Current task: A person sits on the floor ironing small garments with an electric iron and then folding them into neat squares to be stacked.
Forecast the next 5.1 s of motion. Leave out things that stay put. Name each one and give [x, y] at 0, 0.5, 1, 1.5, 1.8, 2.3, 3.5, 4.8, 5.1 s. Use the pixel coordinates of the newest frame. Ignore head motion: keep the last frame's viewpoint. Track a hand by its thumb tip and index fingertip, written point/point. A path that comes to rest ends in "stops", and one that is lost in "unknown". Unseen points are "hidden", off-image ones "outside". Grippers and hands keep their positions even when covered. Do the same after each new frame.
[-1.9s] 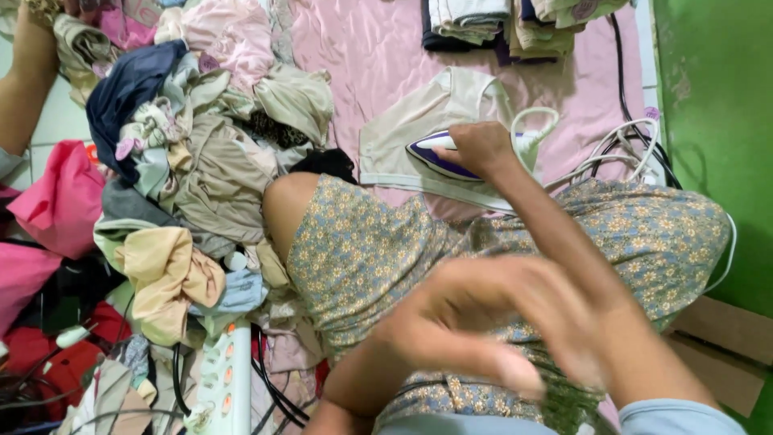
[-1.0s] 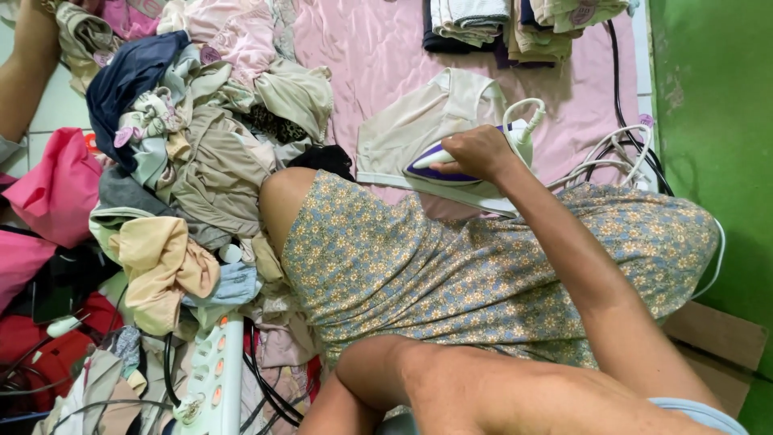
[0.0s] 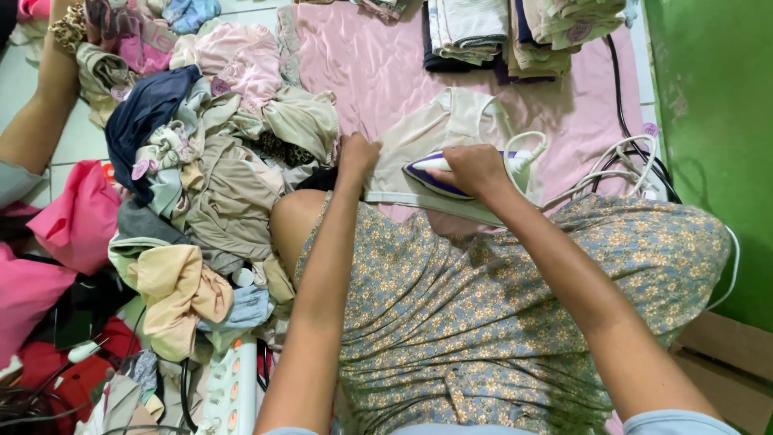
purple and white electric iron: [461, 174] [463, 168] [459, 159] [501, 134] [500, 133] [500, 153] [616, 96] [613, 89] [613, 89]
cream underwear: [432, 145] [427, 154] [423, 156] [447, 166] [448, 165] [441, 152] [453, 157] [456, 148] [458, 174]
left hand: [379, 148]/[358, 143] [369, 145]/[363, 143] [363, 142]/[362, 138] [365, 142]/[363, 138] [365, 141]/[363, 138] [365, 141]/[364, 136] [367, 143]/[364, 137] [388, 182]/[390, 176] [386, 201]/[387, 198]
right hand: [431, 176]/[454, 164] [436, 152]/[466, 156] [434, 132]/[464, 141] [473, 106]/[508, 114] [475, 107]/[507, 109] [472, 165]/[490, 151] [601, 115]/[610, 101] [521, 192]/[524, 195] [526, 218]/[532, 225]

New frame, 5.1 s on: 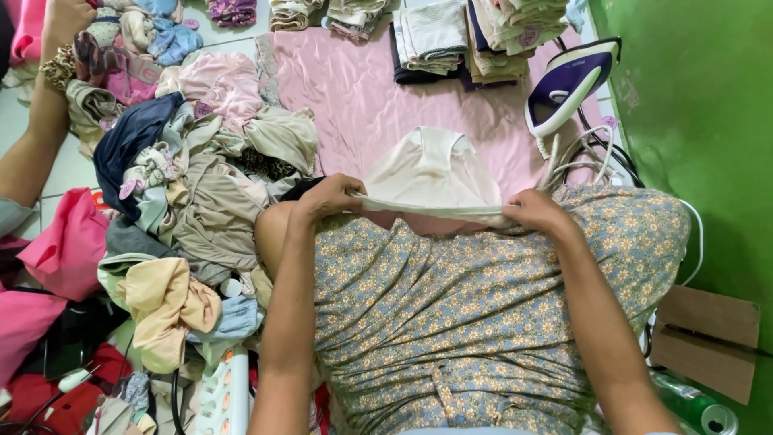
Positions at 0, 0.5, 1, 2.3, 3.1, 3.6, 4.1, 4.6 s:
purple and white electric iron: [570, 86] [570, 86] [570, 86] [570, 86] [570, 86] [575, 77] [507, 138] [488, 157]
cream underwear: [431, 176] [438, 159] [441, 144] [441, 149] [445, 159] [442, 156] [436, 158] [424, 155]
left hand: [363, 206]/[365, 203] [376, 127]/[370, 122] [374, 131]/[358, 128] [358, 157]/[352, 149] [346, 160]/[348, 160] stops
right hand: [501, 213]/[508, 220] [515, 151]/[522, 149] [507, 177]/[534, 152] [508, 194]/[524, 184] [538, 150]/[568, 140] [560, 98]/[569, 100] [495, 126]/[520, 123] [464, 149]/[491, 144]

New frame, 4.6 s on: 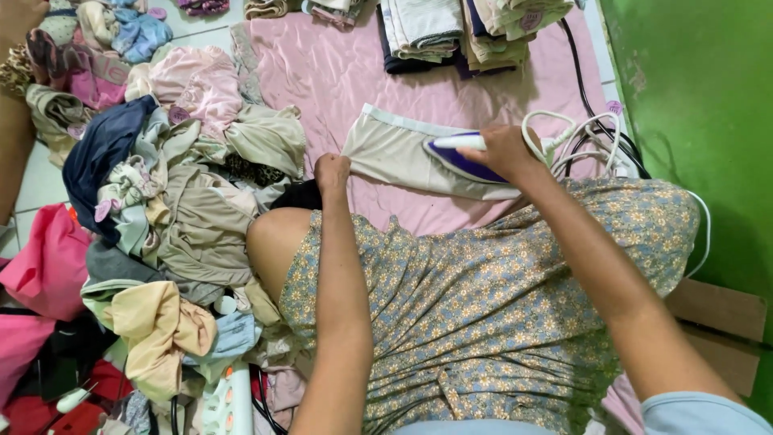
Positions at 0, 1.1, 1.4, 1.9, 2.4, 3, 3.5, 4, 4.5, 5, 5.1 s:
purple and white electric iron: [483, 156] [440, 157] [405, 160] [438, 158] [522, 122] [571, 89] [568, 100] stops
cream underwear: [417, 155] [397, 155] [425, 166] [415, 170] [431, 164] [432, 159] [428, 152] [419, 161] [416, 160] [432, 181] [435, 180]
left hand: [340, 163]/[343, 161] [345, 163]/[342, 163] [343, 166]/[346, 166] [343, 166]/[345, 166] [343, 168]/[343, 168] [344, 168]/[341, 166] [336, 164]/[333, 162] [401, 200]/[400, 205] [403, 189]/[401, 192] [396, 173]/[388, 162] [398, 158]/[385, 138]
right hand: [458, 150]/[486, 144] [415, 158]/[446, 144] [376, 149]/[415, 145] [410, 150]/[447, 145] [533, 110]/[539, 115] [537, 129]/[568, 106] [567, 124]/[607, 104] [422, 156]/[424, 130] [411, 163]/[423, 152] [458, 145]/[461, 137] [464, 136]/[467, 126]

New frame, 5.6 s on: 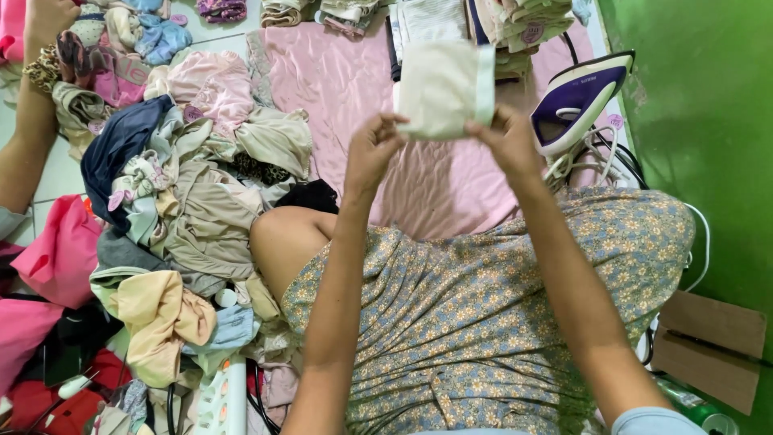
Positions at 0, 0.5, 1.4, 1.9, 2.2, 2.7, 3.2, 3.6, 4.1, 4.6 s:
cream underwear: [443, 92] [428, 153] [425, 150] [432, 175] [433, 179] [433, 172] [436, 162] [434, 161] [438, 165] [434, 169]
left hand: [410, 141]/[404, 125] [413, 192]/[417, 186] [412, 208]/[407, 190] [418, 204]/[412, 210] [414, 201]/[410, 209] [409, 172]/[404, 169] [406, 164]/[404, 146] [399, 163]/[392, 152] [410, 174]/[408, 175] [407, 172]/[406, 178]
right hand: [461, 131]/[473, 117] [451, 172]/[458, 174] [450, 198]/[445, 172] [452, 198]/[461, 193] [449, 230]/[456, 207] [453, 170]/[464, 171] [456, 149]/[468, 150] [458, 150]/[474, 147] [462, 156]/[476, 150] [456, 165]/[475, 146]

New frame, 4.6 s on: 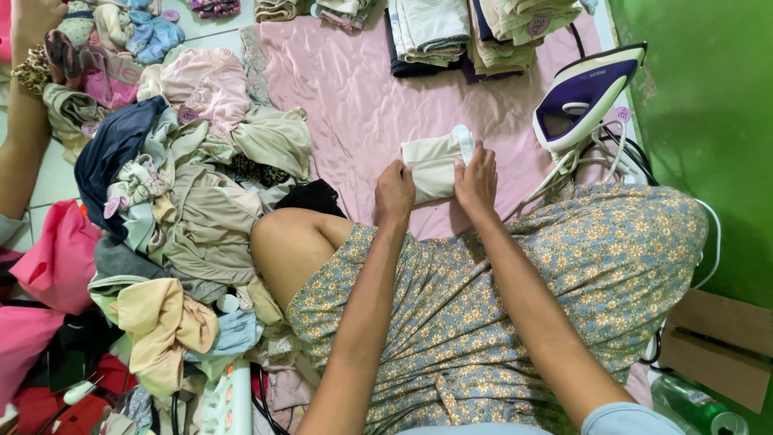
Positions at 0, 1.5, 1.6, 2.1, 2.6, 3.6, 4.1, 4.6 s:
purple and white electric iron: [586, 98] [462, 167] [464, 164] [463, 175] [465, 179] [521, 146] stops
cream underwear: [436, 166] [427, 173] [427, 171] [427, 166] [429, 162] [444, 163] [426, 169] [449, 149]
left hand: [408, 171]/[407, 177] [408, 188]/[404, 187] [407, 189]/[406, 188] [399, 186]/[400, 183] [394, 185]/[400, 180] [463, 163]/[444, 163] [464, 165]/[453, 158] [432, 154]/[430, 149]
right hand: [459, 161]/[478, 141] [448, 144]/[471, 144] [447, 152]/[472, 148] [448, 174]/[469, 159] [456, 186]/[474, 167] [508, 121]/[540, 127] stops

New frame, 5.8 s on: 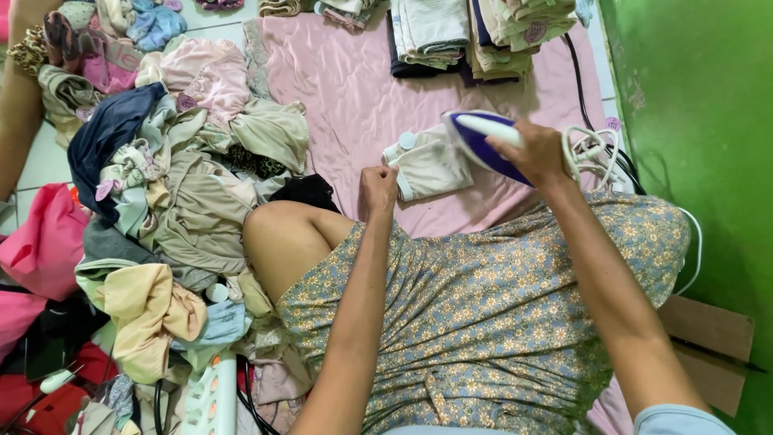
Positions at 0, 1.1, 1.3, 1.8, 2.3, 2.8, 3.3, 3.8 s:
purple and white electric iron: [501, 147] [459, 166] [459, 165] [481, 152] [600, 80] [578, 96] stops
cream underwear: [429, 163] [421, 170] [421, 170] [426, 170] [430, 168] [429, 158] [425, 133] outside
left hand: [393, 172]/[397, 181] [385, 177]/[393, 180] [385, 176]/[393, 180] [387, 178]/[394, 182] [389, 175]/[392, 186] [404, 168]/[390, 175] [421, 126]/[417, 118] outside
right hand: [487, 143]/[513, 139] [444, 158]/[472, 150] [445, 158]/[472, 149] [475, 126]/[496, 136] [576, 99]/[599, 83] [534, 137]/[556, 132] [532, 140]/[544, 139] [537, 138]/[545, 130]

